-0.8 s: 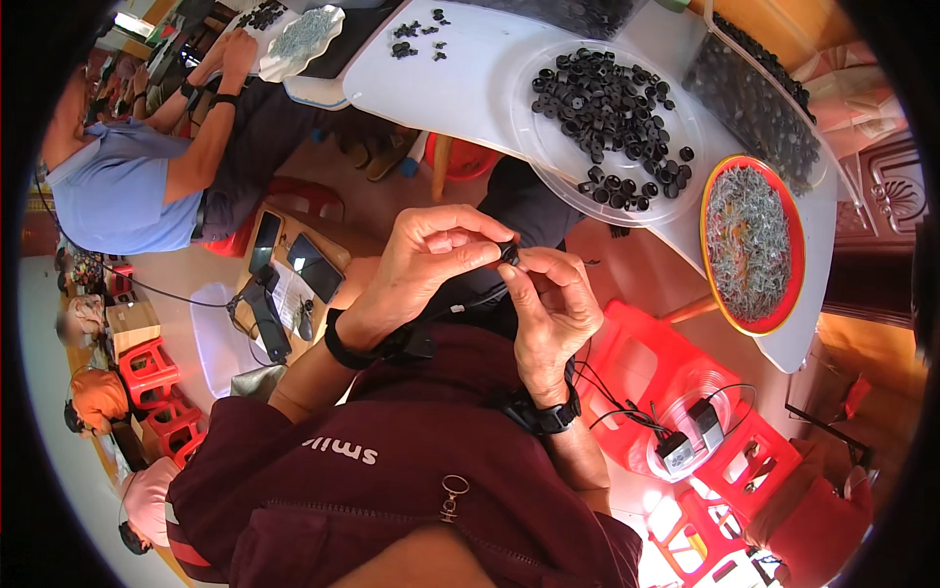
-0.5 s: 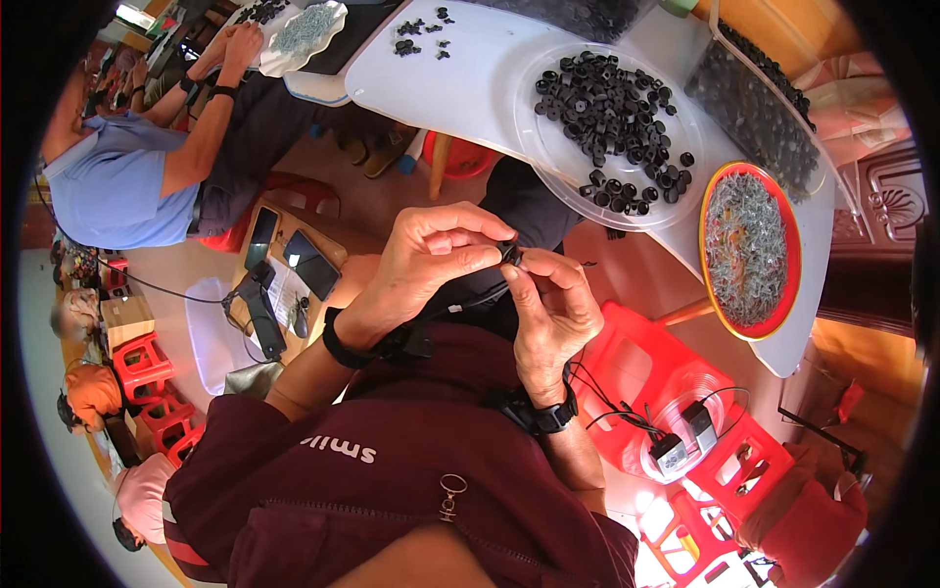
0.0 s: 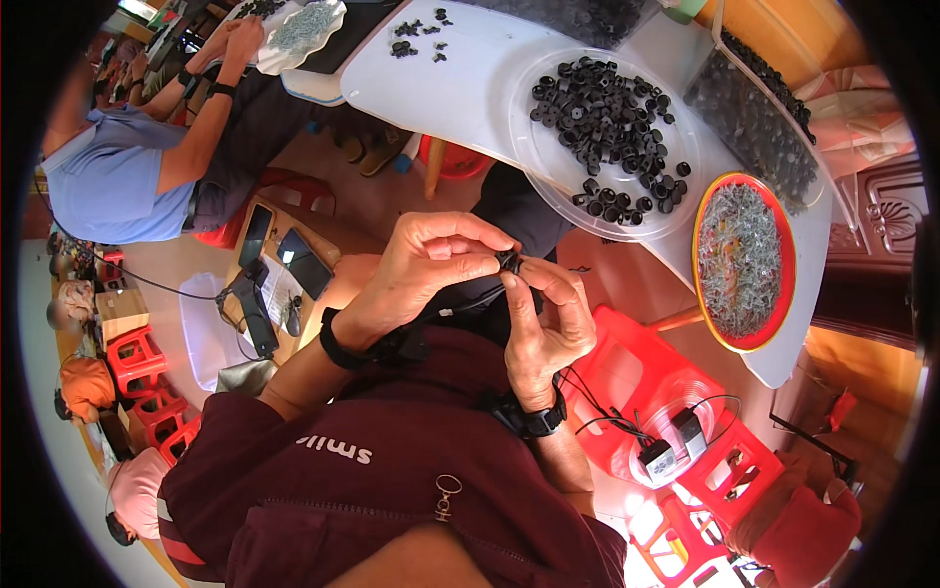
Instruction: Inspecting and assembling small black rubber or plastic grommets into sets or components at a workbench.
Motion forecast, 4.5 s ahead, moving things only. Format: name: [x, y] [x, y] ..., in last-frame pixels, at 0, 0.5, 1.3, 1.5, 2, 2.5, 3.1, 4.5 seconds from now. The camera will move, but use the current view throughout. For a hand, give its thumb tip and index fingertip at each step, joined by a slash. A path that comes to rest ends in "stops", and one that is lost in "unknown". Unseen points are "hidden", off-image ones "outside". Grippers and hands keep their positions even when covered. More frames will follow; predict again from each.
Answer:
left hand: [489, 262]/[506, 244] [489, 266]/[503, 248] [499, 257]/[512, 247] [497, 259]/[502, 256] [497, 252]/[512, 245] [500, 244]/[513, 233] [505, 245]/[514, 230] [489, 240]/[504, 258]
right hand: [507, 276]/[521, 270] [506, 279]/[523, 264] [504, 267]/[517, 256] [500, 266]/[508, 258] [501, 266]/[507, 249] [507, 261]/[517, 241] [508, 261]/[517, 240] [491, 268]/[510, 235]

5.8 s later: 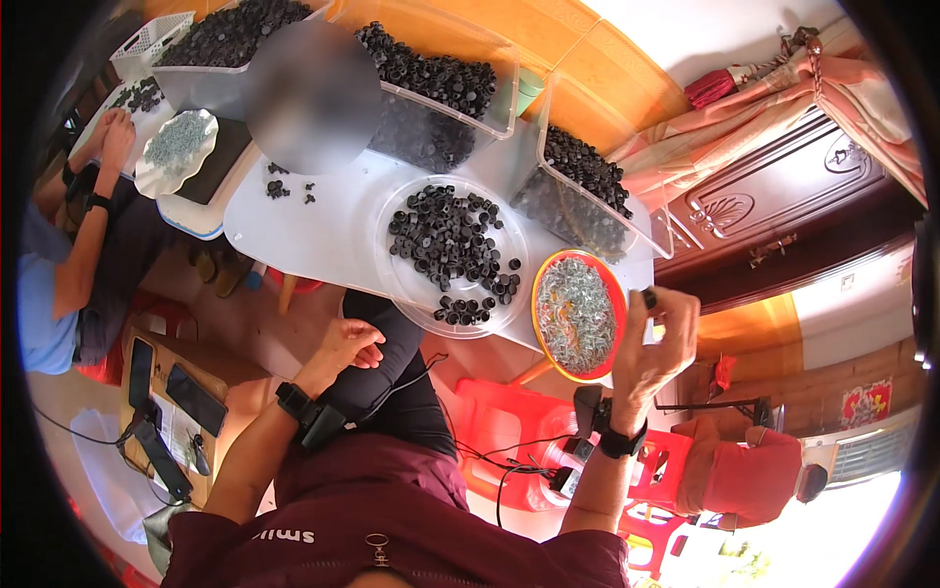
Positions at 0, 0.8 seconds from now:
right hand: [636, 297]/[650, 295] [688, 156]/[715, 133]

